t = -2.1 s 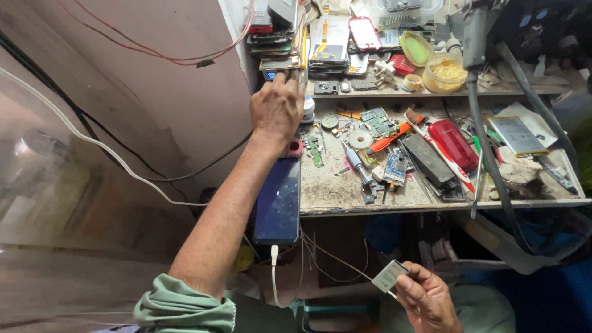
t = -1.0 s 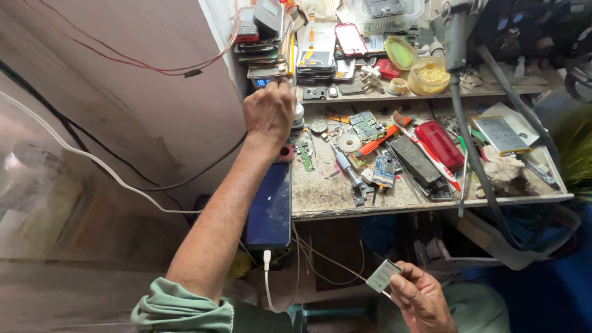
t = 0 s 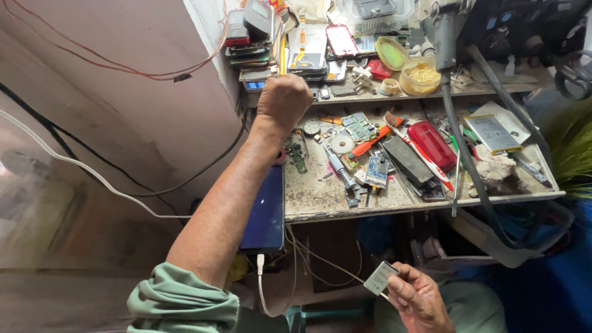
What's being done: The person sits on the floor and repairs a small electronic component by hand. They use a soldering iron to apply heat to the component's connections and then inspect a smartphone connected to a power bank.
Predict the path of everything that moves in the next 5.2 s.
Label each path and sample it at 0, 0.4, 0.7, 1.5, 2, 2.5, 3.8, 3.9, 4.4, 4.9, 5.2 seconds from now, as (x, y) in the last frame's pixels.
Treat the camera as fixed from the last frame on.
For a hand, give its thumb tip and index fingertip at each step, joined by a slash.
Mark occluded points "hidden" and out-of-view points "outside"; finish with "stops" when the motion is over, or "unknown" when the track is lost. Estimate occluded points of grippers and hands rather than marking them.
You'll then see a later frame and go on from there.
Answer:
small grey phone battery: (380, 277) (381, 278) (381, 277) (376, 278) (376, 280) (383, 277) (391, 298) (390, 299) (361, 295) (359, 276) (332, 264)
thin wire test leads: (334, 265) (334, 266) (334, 266) (331, 265) (332, 257) (344, 260) (358, 288) (346, 285) (313, 267) (316, 265) (307, 255)
left hand: (291, 92)/(290, 92) (293, 91)/(282, 99) (292, 87)/(278, 96) (290, 89)/(288, 87) (309, 84)/(305, 84) (496, 31)/(486, 39) (362, 280)/(337, 298) (324, 296)/(302, 320) (350, 310)/(335, 276) (348, 278)/(368, 263) (328, 267)/(339, 262)
right hand: (395, 284)/(391, 272) (395, 284)/(390, 272) (396, 283)/(392, 271) (391, 283)/(387, 270) (390, 284)/(388, 279) (393, 281)/(393, 278) (408, 302)/(400, 288) (406, 301)/(398, 287) (375, 300)/(373, 297) (358, 294)/(362, 289) (373, 287)/(367, 275)

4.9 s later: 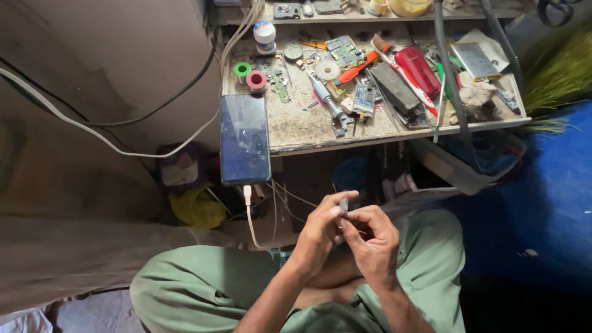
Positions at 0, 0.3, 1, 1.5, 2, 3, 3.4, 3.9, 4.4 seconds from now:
small grey phone battery: (343, 206) (315, 199) (318, 210) (321, 212) (320, 212) stops
thin wire test leads: (301, 199) (290, 192) stops
left hand: (333, 208)/(351, 194) (312, 201)/(322, 197) (310, 208)/(329, 186) (314, 218)/(333, 190) (317, 220)/(335, 191) (322, 227)/(329, 207) (319, 227)/(333, 209) (323, 227)/(333, 210) (324, 227)/(328, 210)
right hand: (342, 222)/(346, 218) (356, 216)/(349, 206) (346, 217)/(342, 221) (340, 222)/(338, 226) (338, 222)/(336, 226) (337, 227)/(339, 229) (338, 226)/(338, 226) stops

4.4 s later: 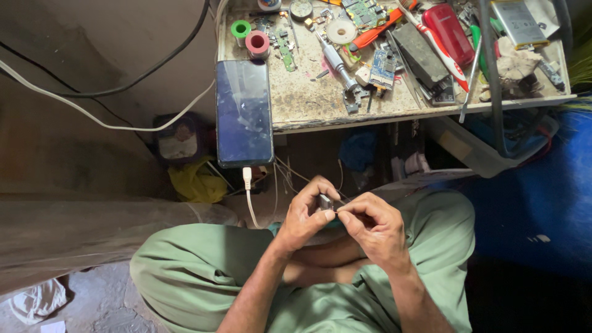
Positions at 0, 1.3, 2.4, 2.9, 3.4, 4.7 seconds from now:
small grey phone battery: (326, 202) (323, 205) (326, 214) (330, 214) stops
left hand: (332, 214)/(336, 195) (330, 218)/(330, 205) (335, 226)/(325, 212) (339, 198)/(333, 195) (339, 213)/(332, 204) (339, 221)/(335, 205)
right hand: (344, 214)/(343, 212) (339, 216)/(344, 213) (343, 227)/(346, 222) unknown

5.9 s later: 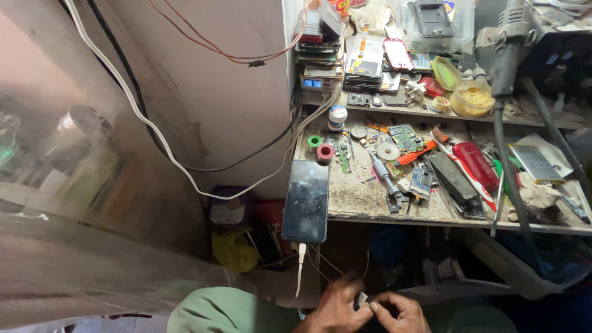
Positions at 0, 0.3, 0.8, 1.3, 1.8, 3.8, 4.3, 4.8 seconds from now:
left hand: (370, 306)/(359, 294) (370, 307)/(358, 294) (368, 306)/(355, 295) (368, 305)/(356, 296) (369, 307)/(357, 299) (369, 289)/(361, 278) (369, 292)/(362, 277) (366, 296)/(360, 279)

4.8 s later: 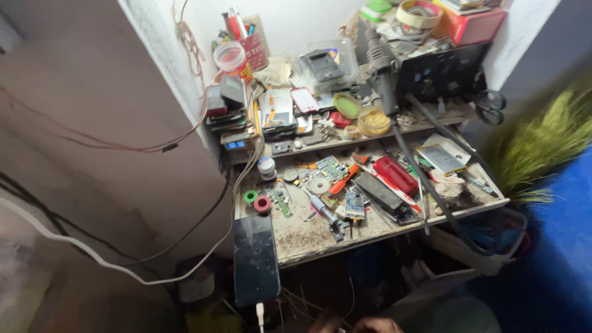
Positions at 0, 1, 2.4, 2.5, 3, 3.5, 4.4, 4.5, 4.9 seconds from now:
small grey phone battery: hidden (344, 321) (341, 325) (340, 325) (335, 332) outside outside stops
left hand: (350, 323)/(339, 307) (347, 321)/(337, 307) (346, 327)/(333, 307) (345, 326)/(333, 308) outside/(334, 313) outside/(331, 327) outside/(333, 330) stops

